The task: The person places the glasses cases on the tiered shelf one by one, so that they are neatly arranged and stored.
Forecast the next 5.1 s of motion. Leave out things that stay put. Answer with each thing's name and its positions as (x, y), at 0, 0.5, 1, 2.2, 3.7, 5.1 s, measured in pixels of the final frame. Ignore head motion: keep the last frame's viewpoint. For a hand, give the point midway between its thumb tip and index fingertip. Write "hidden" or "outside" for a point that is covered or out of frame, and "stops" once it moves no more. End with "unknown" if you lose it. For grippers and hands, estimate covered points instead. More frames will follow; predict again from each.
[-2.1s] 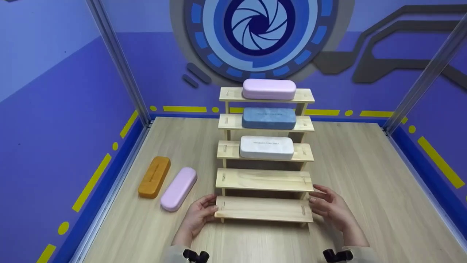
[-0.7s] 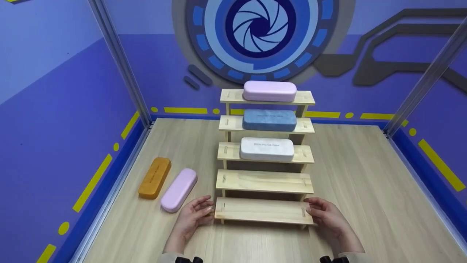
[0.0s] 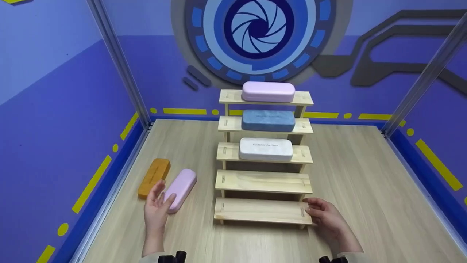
pink glasses case: (180, 190) (180, 190) (179, 189) (178, 191) (193, 169) (259, 179)
left hand: (172, 190) (171, 194) (176, 198) (174, 200) (185, 180) (249, 183)

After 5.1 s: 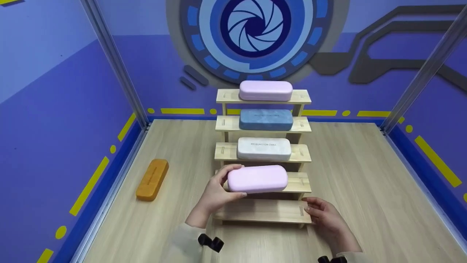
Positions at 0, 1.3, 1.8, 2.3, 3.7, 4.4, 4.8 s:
left hand: (247, 183) (255, 180) (255, 180) (252, 180) (193, 179) (157, 179) (147, 186)

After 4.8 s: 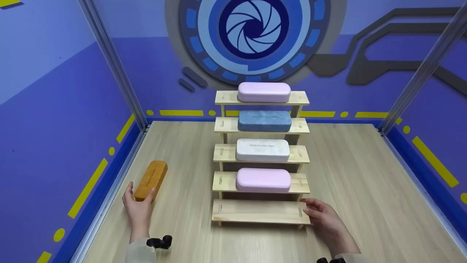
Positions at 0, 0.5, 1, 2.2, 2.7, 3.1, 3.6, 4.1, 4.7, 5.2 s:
orange glasses case: (151, 180) (151, 180) (151, 180) (154, 178) (161, 168) (166, 162) (181, 160) (204, 165) (235, 177) (256, 188)
left hand: (146, 187) (148, 191) (150, 192) (150, 188) (155, 180) (160, 175) (171, 174) (190, 178) (218, 186) (238, 193)

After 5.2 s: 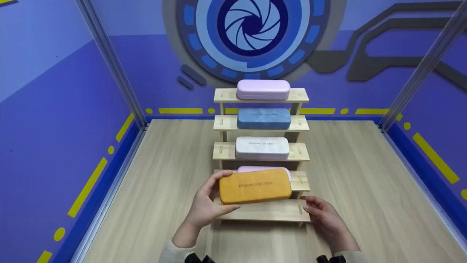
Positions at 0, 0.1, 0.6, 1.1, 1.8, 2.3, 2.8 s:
orange glasses case: (255, 186) (258, 189) (267, 199) (267, 206) stops
left hand: (238, 192) (241, 194) (252, 202) (254, 208) (253, 209) (251, 209) (249, 208)

